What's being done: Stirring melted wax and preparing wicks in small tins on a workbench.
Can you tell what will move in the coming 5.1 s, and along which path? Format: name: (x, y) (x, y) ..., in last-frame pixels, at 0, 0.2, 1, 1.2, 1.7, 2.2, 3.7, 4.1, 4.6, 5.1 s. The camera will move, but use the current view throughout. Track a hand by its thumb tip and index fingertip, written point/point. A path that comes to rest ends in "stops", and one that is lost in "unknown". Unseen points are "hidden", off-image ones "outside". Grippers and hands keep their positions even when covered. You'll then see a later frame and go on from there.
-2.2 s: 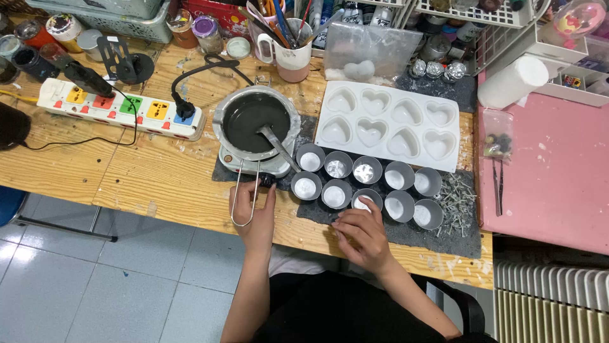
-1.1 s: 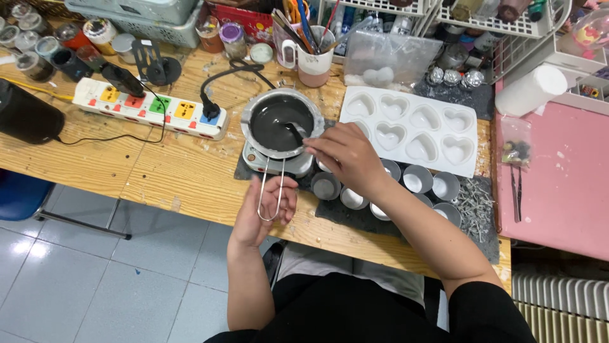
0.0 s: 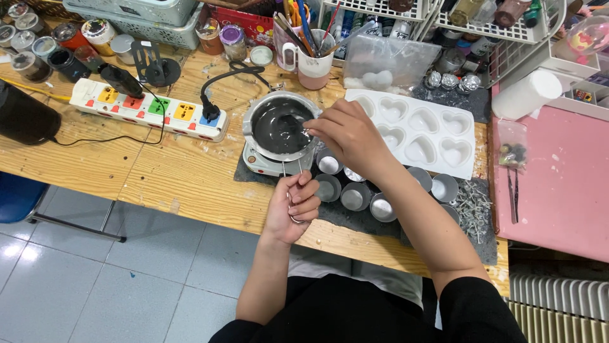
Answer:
metal spoon: (300, 124) (289, 135) (295, 142) (310, 133) (297, 143) (294, 134) (294, 146) (310, 128) (295, 145) (308, 132)
left hand: (297, 174)/(298, 184) (301, 175)/(302, 185) (302, 181)/(305, 190) stops
right hand: (312, 136)/(309, 127) (306, 143)/(301, 136) (312, 146)/(308, 141) (323, 138)/(322, 133) (317, 148)/(312, 143) (313, 152)/(305, 141) (314, 155)/(307, 147) (326, 138)/(327, 132) (315, 156)/(306, 147) (322, 137)/(320, 131)

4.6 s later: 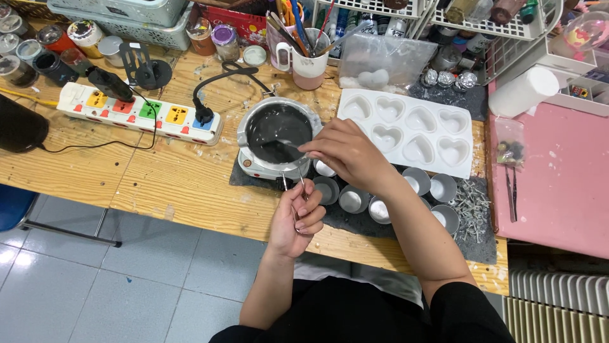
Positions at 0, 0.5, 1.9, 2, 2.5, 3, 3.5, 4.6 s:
metal spoon: (290, 148) (304, 134) (313, 137) (313, 136) (316, 129) (316, 136) (306, 128) (306, 124)
right hand: (311, 159)/(302, 149) (318, 139)/(316, 133) (332, 122)/(323, 127) (334, 120)/(325, 126) (342, 116)/(336, 119) (334, 124)/(330, 128) (343, 119)/(337, 120) (342, 119)/(336, 119)

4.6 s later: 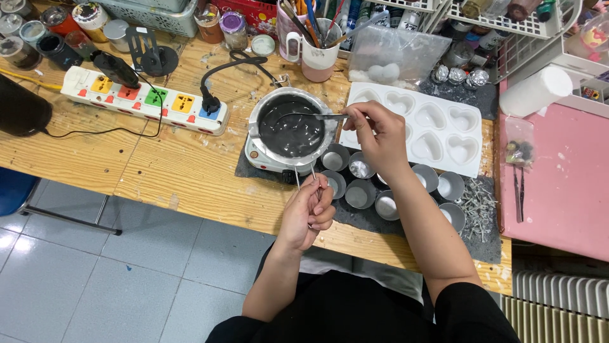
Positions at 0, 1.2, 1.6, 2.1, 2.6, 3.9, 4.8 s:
metal spoon: (315, 116) (328, 127) (312, 121) (323, 131) (325, 126) (315, 123) (308, 125)
left hand: (315, 181)/(321, 188) (316, 181)/(322, 187) (316, 180)/(322, 187) (315, 180)/(322, 187) (308, 177)/(316, 184) (297, 189)/(308, 201) (309, 125)/(306, 119)
right hand: (353, 112)/(346, 111) (347, 114)/(342, 117) (349, 115)/(341, 116) (350, 139)/(336, 127) (340, 130)/(336, 119) (343, 126)/(335, 114) (447, 143)/(461, 122)

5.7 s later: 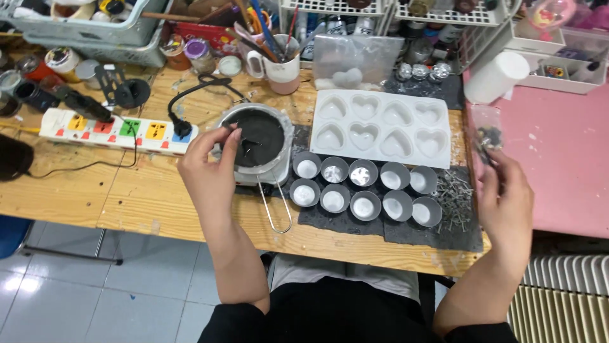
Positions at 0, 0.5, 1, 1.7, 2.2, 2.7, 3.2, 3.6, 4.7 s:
metal spoon: (240, 136) (239, 125) (242, 118) stops
metal tweezers: (488, 159) (280, 149) (269, 142) (271, 139) stops
left hand: (236, 132)/(228, 130) (238, 117)/(231, 110) (243, 111)/(237, 105) (244, 110)/(238, 104) stops
right hand: (492, 170)/(495, 164) (295, 161)/(291, 146) (275, 150)/(273, 139) (279, 147)/(275, 134) (278, 142)/(274, 130) (276, 147)/(273, 135) (281, 145)/(277, 132) stops

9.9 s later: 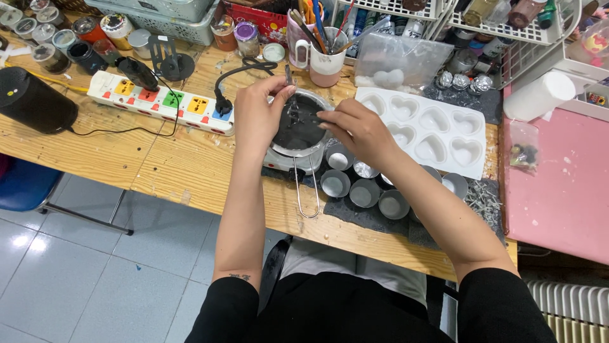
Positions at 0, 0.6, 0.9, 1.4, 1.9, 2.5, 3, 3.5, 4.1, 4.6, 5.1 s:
metal spoon: (290, 99) (286, 103) (291, 102) (286, 114) (292, 115) (300, 111) (298, 106) (298, 103) (297, 101) (296, 102) (293, 106)
metal tweezers: (319, 118) (327, 118) (329, 117) (338, 115) (339, 119) (339, 122) (324, 116) (322, 123) (325, 124) (323, 127) (336, 110)
left hand: (293, 88)/(288, 81) (294, 89)/(295, 78) (289, 82)/(298, 75) (303, 90)/(308, 78) (303, 83)/(310, 71) (315, 86)/(313, 84) (312, 79)/(310, 82) (310, 73)/(308, 78) (307, 71)/(307, 72) (302, 76)/(300, 70) (296, 88)/(293, 79)
right hand: (324, 129)/(321, 116) (335, 129)/(333, 116) (334, 127)/(334, 114) (341, 123)/(341, 112) (343, 128)/(341, 116) (345, 131)/(343, 117) (333, 124)/(328, 112) (329, 130)/(322, 120) (332, 131)/(326, 120) (324, 130)/(334, 122) (336, 114)/(344, 106)

